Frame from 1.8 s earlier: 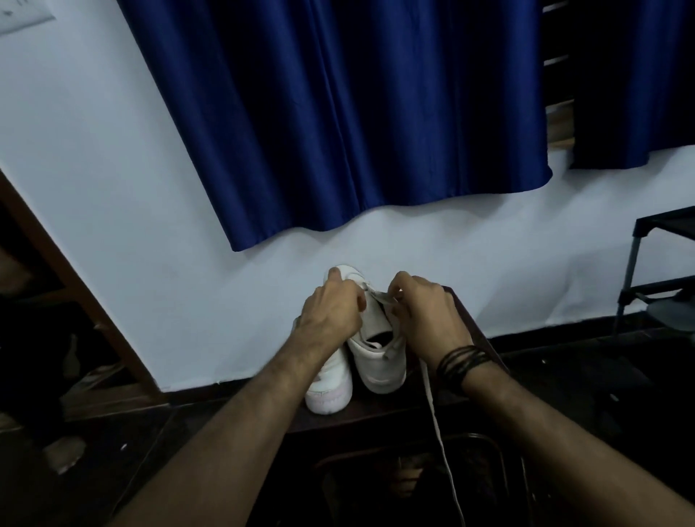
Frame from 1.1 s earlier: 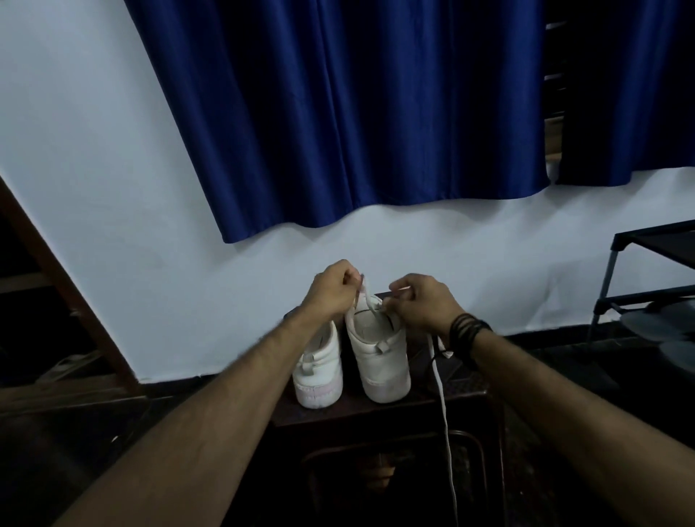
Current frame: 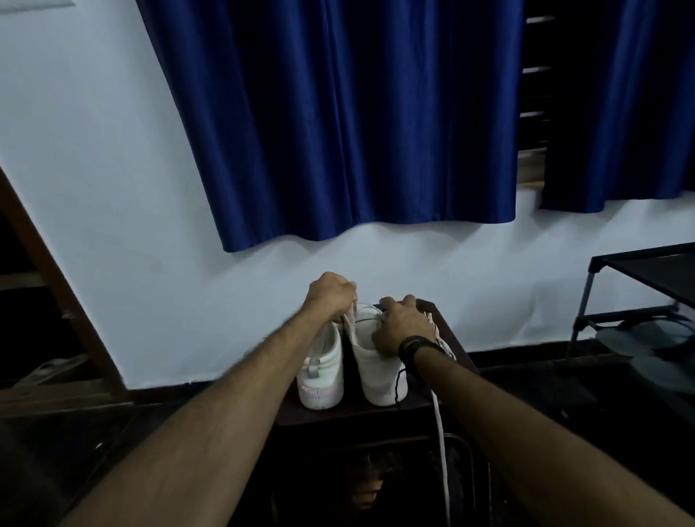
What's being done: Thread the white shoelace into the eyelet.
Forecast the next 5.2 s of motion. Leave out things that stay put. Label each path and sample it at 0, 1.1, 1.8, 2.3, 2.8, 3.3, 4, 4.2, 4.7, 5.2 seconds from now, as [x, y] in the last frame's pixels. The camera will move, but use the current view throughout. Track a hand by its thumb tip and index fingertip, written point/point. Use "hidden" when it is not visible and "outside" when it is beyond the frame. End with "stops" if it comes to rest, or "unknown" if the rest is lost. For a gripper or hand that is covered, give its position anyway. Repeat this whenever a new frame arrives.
white sneaker: [376, 356] [373, 361] [376, 355] [376, 332] [376, 330] [380, 331] [385, 328] [388, 327] [390, 325] [386, 331]
white shoelace: [437, 407] [459, 379] [412, 398] [417, 387] [418, 384] [412, 354] [413, 343] [414, 343] [408, 336] [411, 331]
left hand: [350, 285]/[357, 302] [313, 315]/[314, 325] [351, 324]/[346, 321] [356, 333]/[356, 331] [355, 339]/[358, 335] [358, 340]/[360, 336] [362, 345]/[361, 332] [364, 346]/[363, 331] [367, 348]/[369, 338] [363, 346]/[368, 339]
right hand: [375, 333]/[383, 307] [406, 315]/[423, 321] [384, 318]/[376, 308] [379, 297]/[378, 292] [371, 285]/[371, 281] [381, 275]/[387, 286] [397, 302]/[410, 307] [402, 292]/[394, 291] [357, 250]/[368, 235] [397, 243]/[395, 255]

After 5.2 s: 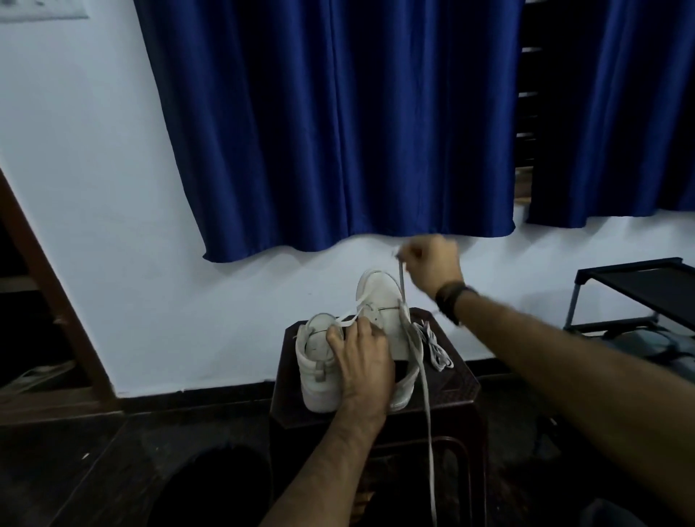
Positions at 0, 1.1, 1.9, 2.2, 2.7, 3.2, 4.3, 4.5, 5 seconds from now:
white sneaker: [390, 337] [379, 361] [378, 359] [376, 360] [375, 363] [375, 360] [382, 360] [378, 362] [374, 361]
white shoelace: [413, 337] [411, 409] [411, 418] [412, 411] [358, 318] [351, 326] [419, 416] [421, 420] [363, 342]
left hand: [367, 351]/[372, 345] [369, 333]/[353, 342] [365, 377]/[348, 367] [362, 388]/[357, 388] [347, 288]/[356, 290] [338, 290]/[336, 288] [373, 352]/[370, 365] [363, 307]/[352, 324] [324, 289]/[305, 271]
right hand: [401, 254]/[398, 265] [392, 331]/[402, 325] [393, 342]/[405, 328] [394, 340]/[406, 330] [397, 332]/[395, 323] [395, 333]/[393, 315] [395, 326]/[393, 316] [395, 333]/[395, 319] [393, 332]/[398, 317]

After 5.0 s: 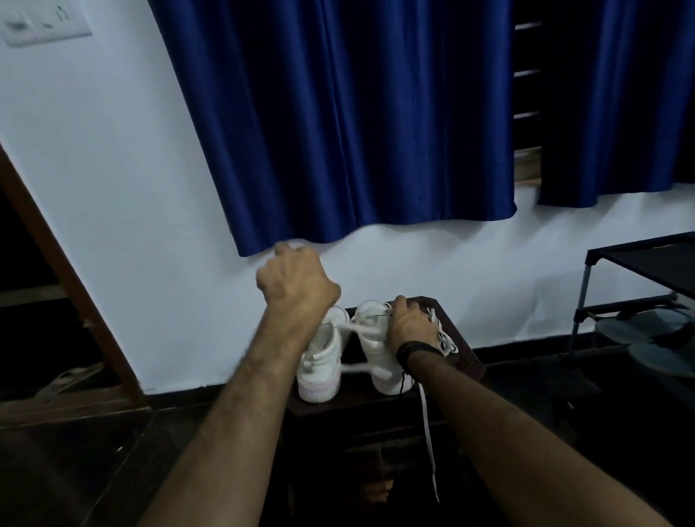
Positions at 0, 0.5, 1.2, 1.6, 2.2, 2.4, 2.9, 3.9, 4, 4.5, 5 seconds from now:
white shoelace: [364, 329] [424, 401] [344, 290] [349, 254] [343, 215] [341, 213] [344, 211] [374, 152] [376, 167] [372, 186] [361, 318]
left hand: [323, 280]/[305, 264] [376, 325]/[372, 340] [349, 238]/[342, 253] [337, 171]/[347, 192] [315, 101]/[339, 122] [318, 94]/[336, 122] [308, 39]/[325, 68] outside outside/[335, 4] [307, 84]/[328, 181] [345, 290]/[358, 277]
right hand: [397, 319]/[401, 305] [399, 314]/[401, 304] [393, 307]/[423, 314] [390, 332]/[409, 327] [402, 381]/[415, 394] [399, 342]/[403, 360] [377, 144]/[377, 178] outside outside [355, 3]/[354, 28] [348, 267]/[368, 309]

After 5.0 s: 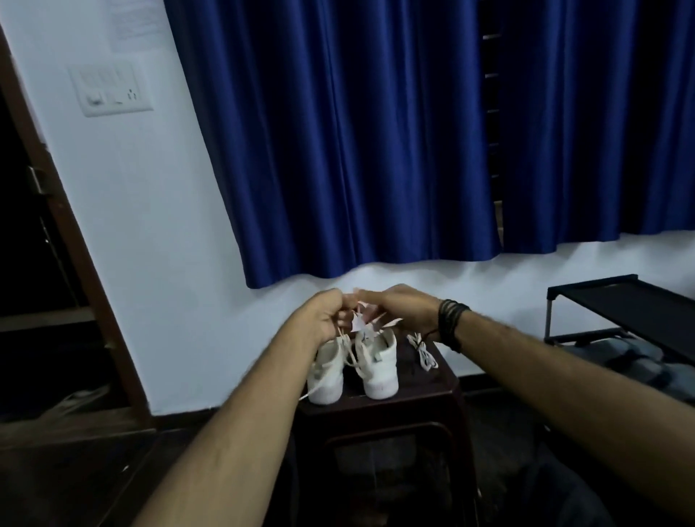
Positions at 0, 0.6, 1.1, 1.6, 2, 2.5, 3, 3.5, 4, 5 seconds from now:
white sneaker: [377, 363] [377, 363] [379, 358] [380, 359] [378, 358] [371, 349] [370, 342] [369, 342] [371, 346] [376, 356]
white shoelace: [361, 330] [387, 414] [402, 375] [394, 373] [396, 379] [410, 386] [405, 377] [402, 383] [406, 380] [399, 386]
left hand: [349, 312]/[359, 303] [369, 373]/[371, 377] [362, 339]/[354, 345] [363, 336]/[355, 349] [364, 350]/[355, 355] [361, 354]/[355, 353] [365, 353]/[353, 340] [367, 354]/[361, 347] [367, 359]/[360, 351] [359, 352]/[358, 360]
right hand: [354, 294]/[366, 322] [383, 333]/[384, 352] [379, 334]/[379, 339] [381, 322]/[378, 327] [388, 323]/[386, 326] [396, 318]/[391, 334] [376, 321]/[376, 321] [377, 318]/[372, 323] [359, 325]/[362, 322] [370, 319]/[368, 324]

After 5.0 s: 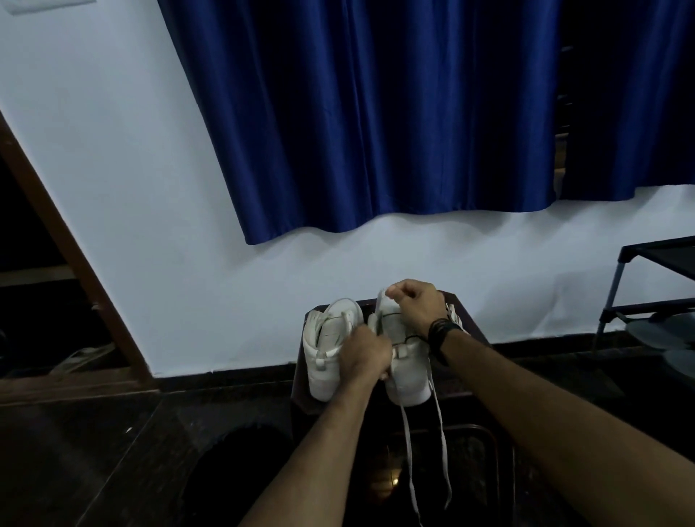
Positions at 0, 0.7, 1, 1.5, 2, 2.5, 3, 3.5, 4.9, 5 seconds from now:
white sneaker: [404, 350] [406, 363] [407, 369] [475, 474] stops
white shoelace: [430, 380] [434, 388] [416, 403] [399, 297] [403, 188] [419, 133] [445, 96] [448, 95] [421, 159] [418, 169]
left hand: [376, 334]/[374, 343] [401, 335]/[380, 349] [397, 335]/[385, 352] [376, 229]/[384, 248] [354, 4]/[367, 31] outside outside outside outside [413, 72]/[452, 59]
right hand: [392, 290]/[389, 297] [424, 323]/[418, 339] [393, 317]/[394, 332] [415, 258]/[413, 282] [444, 26]/[435, 61] outside outside outside [394, 208]/[383, 231] [411, 206]/[397, 228]

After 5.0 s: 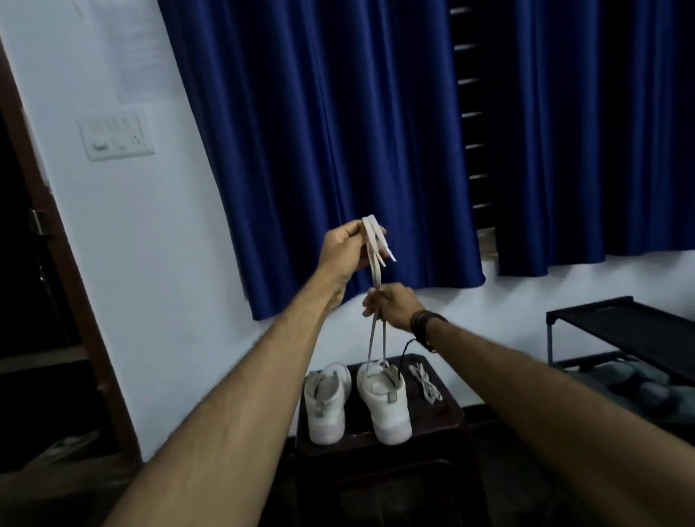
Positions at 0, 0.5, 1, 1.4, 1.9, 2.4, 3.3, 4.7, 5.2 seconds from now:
white sneaker: [386, 403] [392, 407] [392, 407] [391, 406] [388, 392] [388, 392] [388, 392] [389, 399] [382, 386]
white shoelace: [376, 277] [380, 339] [369, 338] [367, 328] [375, 277] [382, 248] [375, 247] [405, 420] [407, 422]
left hand: [367, 237]/[383, 234] [409, 387]/[374, 373] [404, 382]/[373, 381] [406, 385]/[377, 388] [363, 265]/[360, 244] [372, 162]/[386, 166] [363, 237]/[367, 269] [375, 382]/[373, 390] [367, 372]/[368, 383]
right hand: [376, 295]/[368, 309] [367, 298]/[364, 321] [349, 284]/[349, 306] [343, 271]/[344, 296] [352, 183]/[347, 211] [359, 98]/[343, 130] [406, 104]/[399, 136] [387, 388]/[408, 411] [392, 368]/[397, 378]

